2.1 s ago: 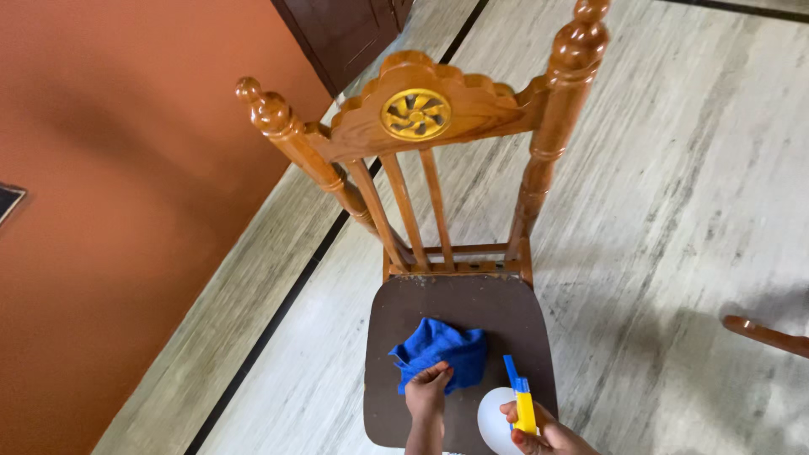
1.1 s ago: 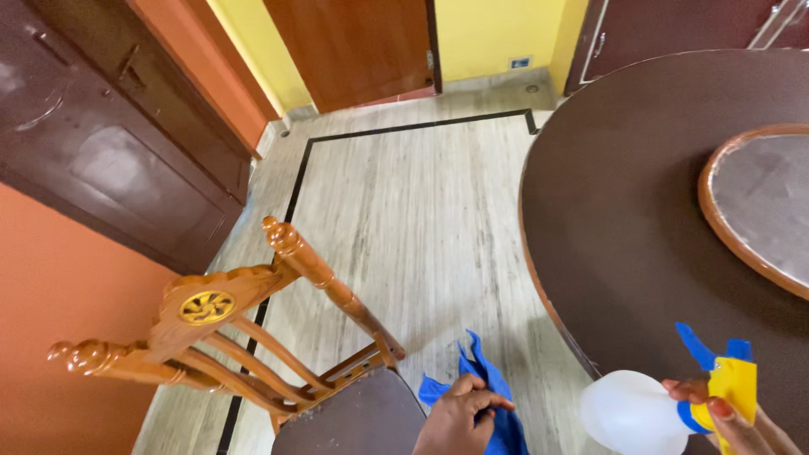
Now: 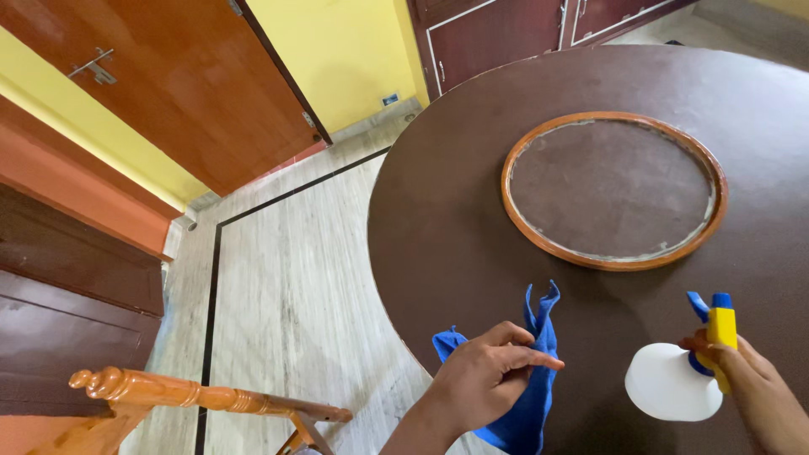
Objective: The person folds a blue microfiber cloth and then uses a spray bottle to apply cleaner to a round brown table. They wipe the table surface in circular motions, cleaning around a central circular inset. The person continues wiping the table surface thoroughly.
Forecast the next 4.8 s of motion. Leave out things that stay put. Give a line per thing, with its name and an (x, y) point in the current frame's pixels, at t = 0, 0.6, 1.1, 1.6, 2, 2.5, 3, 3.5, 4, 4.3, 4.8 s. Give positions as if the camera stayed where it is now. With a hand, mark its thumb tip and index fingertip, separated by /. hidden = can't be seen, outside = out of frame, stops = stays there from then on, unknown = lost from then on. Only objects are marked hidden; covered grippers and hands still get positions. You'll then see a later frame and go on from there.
blue microfiber cloth: (525, 392) (525, 358) (498, 328) (493, 335) (490, 328) (490, 313) (515, 329) (515, 295) (583, 179) (537, 253) (505, 318)
white spray bottle with yellow and blue trigger: (689, 373) (678, 390) (677, 399) (649, 387) stops
left hand: (526, 376)/(556, 366) (534, 344)/(562, 337) (513, 318)/(539, 316) (488, 314)/(515, 308) (481, 309)/(508, 303) (494, 332)/(502, 292) (410, 318)/(424, 298) (401, 234)/(407, 226) (458, 122)/(455, 111) (419, 225)/(426, 219) (394, 321)/(401, 319)
right hand: (715, 339)/(693, 339) (701, 365)/(692, 361) (694, 369)/(723, 370) (561, 331)/(572, 287) (538, 322)/(548, 287) (520, 337)/(516, 306) (636, 319)/(643, 307) (666, 294)/(668, 291) (687, 278)/(690, 271) (647, 382)/(647, 369) (564, 445)/(562, 430)

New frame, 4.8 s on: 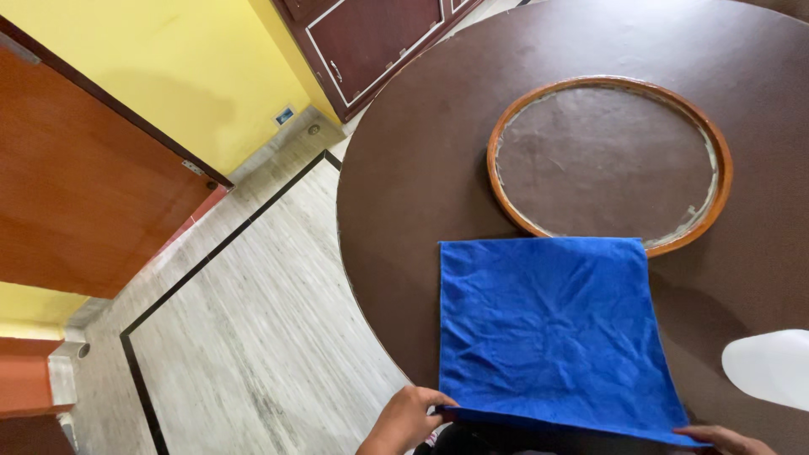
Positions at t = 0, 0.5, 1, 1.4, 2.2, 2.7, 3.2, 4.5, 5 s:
blue microfiber cloth: (554, 335) (550, 363) (546, 354) (540, 346) (537, 345) (544, 350) (550, 354) stops
left hand: (450, 417)/(454, 407) (440, 406)/(442, 397) (441, 338)/(436, 332) (470, 346)/(462, 323) (481, 422)/(466, 354) (437, 405)/(444, 372) (441, 346)/(436, 361) (524, 358)/(515, 314) (495, 352)/(476, 311)
right hand: (674, 435)/(660, 418) (677, 446)/(661, 434) (660, 381)/(658, 378) (609, 367)/(624, 348) (600, 428)/(605, 366) (658, 438)/(635, 405) (683, 389)/(680, 396) (525, 363)/(538, 323) (577, 369)/(603, 329)

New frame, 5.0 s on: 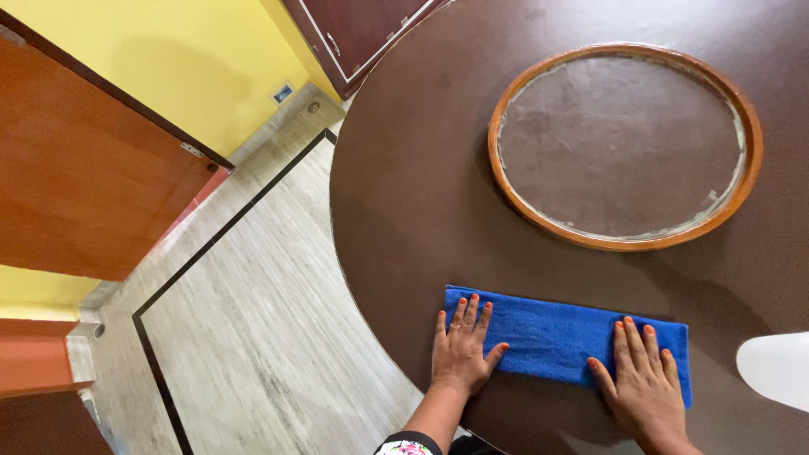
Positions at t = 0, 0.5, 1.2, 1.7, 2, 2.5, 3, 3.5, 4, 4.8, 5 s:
blue microfiber cloth: (565, 341) (562, 339) (551, 338) (532, 331) (510, 322) (494, 311) (479, 285) (496, 325) (491, 329) (472, 319) (474, 321)
left hand: (505, 343)/(486, 301) (479, 330)/(468, 291) (566, 441)/(595, 396) (554, 421)/(569, 377) (532, 386)/(529, 372) (481, 310)/(480, 309) (473, 312)/(476, 301) (480, 413)/(495, 396) (472, 354)/(463, 346) (490, 386)/(468, 336) (494, 395)/(467, 334)
right hand: (594, 364)/(623, 322) (645, 337)/(684, 304) (630, 405)/(652, 385) (613, 377)/(612, 351) (598, 328)/(575, 330) (526, 266)/(508, 280) (521, 305)/(519, 283) (566, 390)/(547, 380) (545, 364)/(538, 353) (472, 392)/(470, 336) (488, 383)/(491, 324)

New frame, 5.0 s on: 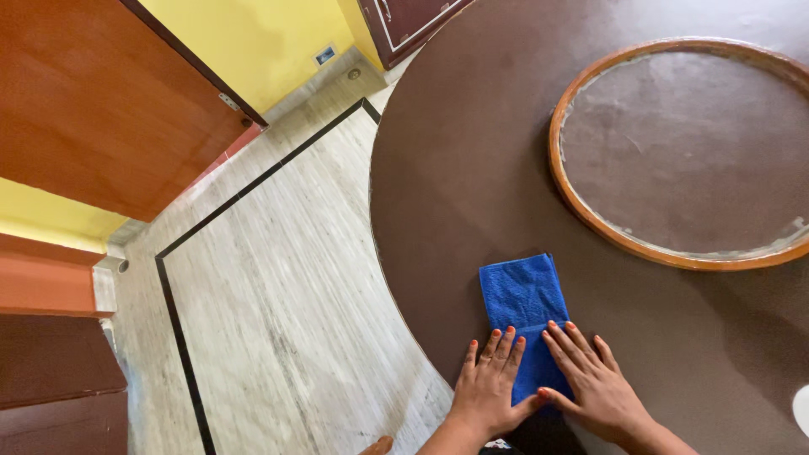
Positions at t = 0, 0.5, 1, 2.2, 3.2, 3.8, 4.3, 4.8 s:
blue microfiber cloth: (528, 326) (531, 333) (528, 330) (529, 314) (538, 313) (637, 382) outside outside
left hand: (540, 405)/(518, 338) (495, 408)/(503, 343) (492, 390)/(512, 356) (504, 322)/(482, 288) (509, 335)/(505, 289) (606, 361)/(612, 317) outside outside
right hand: (540, 392)/(549, 332) (591, 422)/(555, 331) (579, 383)/(564, 353) (555, 326)/(584, 307) (497, 345)/(516, 290) (580, 429)/(615, 354) outside/(704, 433) outside

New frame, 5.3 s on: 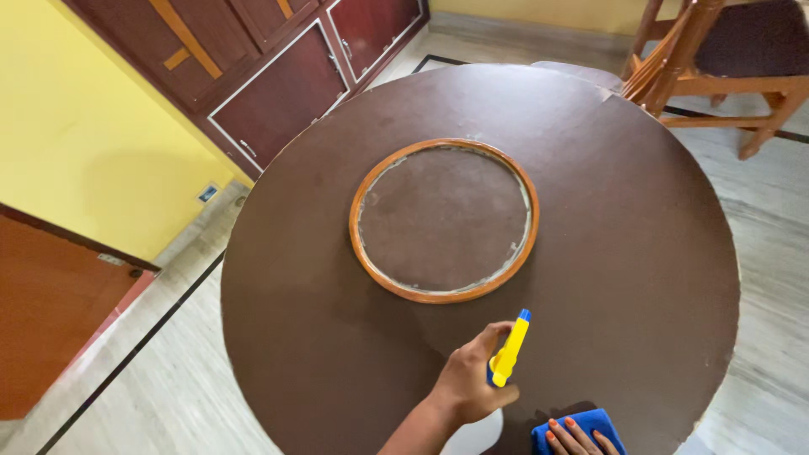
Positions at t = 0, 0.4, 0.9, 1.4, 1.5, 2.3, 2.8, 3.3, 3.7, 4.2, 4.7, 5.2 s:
blue microfiber cloth: (579, 440) (580, 401) (619, 354) (454, 382) (465, 369) (687, 342) (498, 360) (677, 371) (627, 355) (473, 341) (662, 309) (512, 365)
white spray bottle with yellow and blue trigger: (487, 394) (440, 413) (450, 424) (438, 440) (440, 439) (447, 413) (452, 412) (465, 409) (464, 403) (447, 398) (438, 398) (448, 394)
left hand: (513, 387)/(513, 329) (456, 414)/(460, 362) (475, 414)/(473, 363) (465, 421)/(457, 372) (466, 421)/(459, 371) (481, 403)/(473, 352) (497, 407)/(489, 352) (519, 395)/(513, 354) (506, 404)/(501, 352) (471, 404)/(467, 350) (439, 392)/(439, 344) (453, 398)/(453, 346)
right hand: (548, 435)/(543, 419) (550, 425)/(550, 379) (560, 358)/(599, 320) (463, 442)/(445, 420) (465, 426)/(449, 390) (627, 328)/(671, 311) (490, 420)/(481, 377) (629, 388)/(656, 347) (586, 364)/(609, 331) (472, 392)/(457, 357) (612, 304)/(646, 279) (500, 412)/(489, 372)

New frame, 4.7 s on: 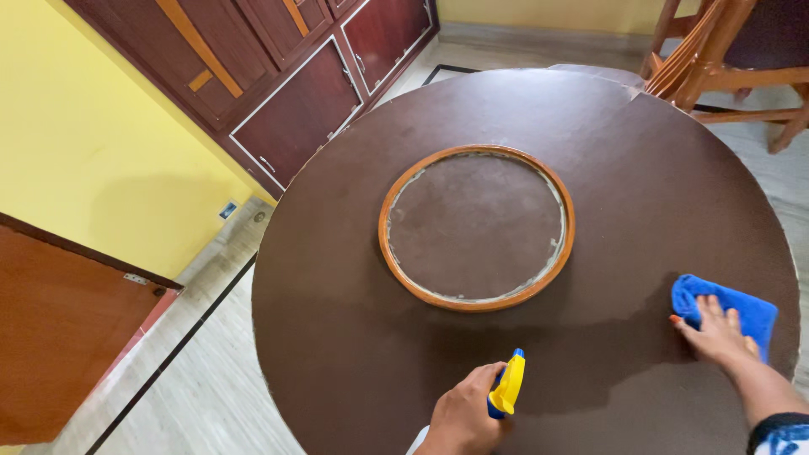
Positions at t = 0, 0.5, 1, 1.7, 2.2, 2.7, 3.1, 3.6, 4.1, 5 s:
blue microfiber cloth: (723, 320) (563, 382) (603, 406) (683, 340) (566, 328) (706, 245) (696, 291) (632, 350) (776, 294) (602, 269)
white spray bottle with yellow and blue trigger: (478, 417) (488, 417) (517, 415) (606, 385) (602, 370) (599, 366) (583, 390) (575, 406) (587, 384) (635, 336)
left hand: (507, 415)/(500, 363) (523, 420)/(515, 365) (546, 416)/(535, 363) (638, 373)/(615, 332) (633, 368)/(598, 321) (625, 360)/(591, 318) (613, 388)/(584, 339) (608, 405)/(582, 351) (619, 383)/(589, 333) (658, 327)/(619, 293)
right hand: (667, 315)/(701, 288) (554, 433)/(540, 390) (595, 443)/(572, 404) (671, 388)/(656, 333) (583, 377)/(554, 349) (670, 270)/(678, 229) (656, 313)/(666, 272) (629, 408)/(606, 355) (732, 315)/(748, 277) (621, 309)/(586, 282)

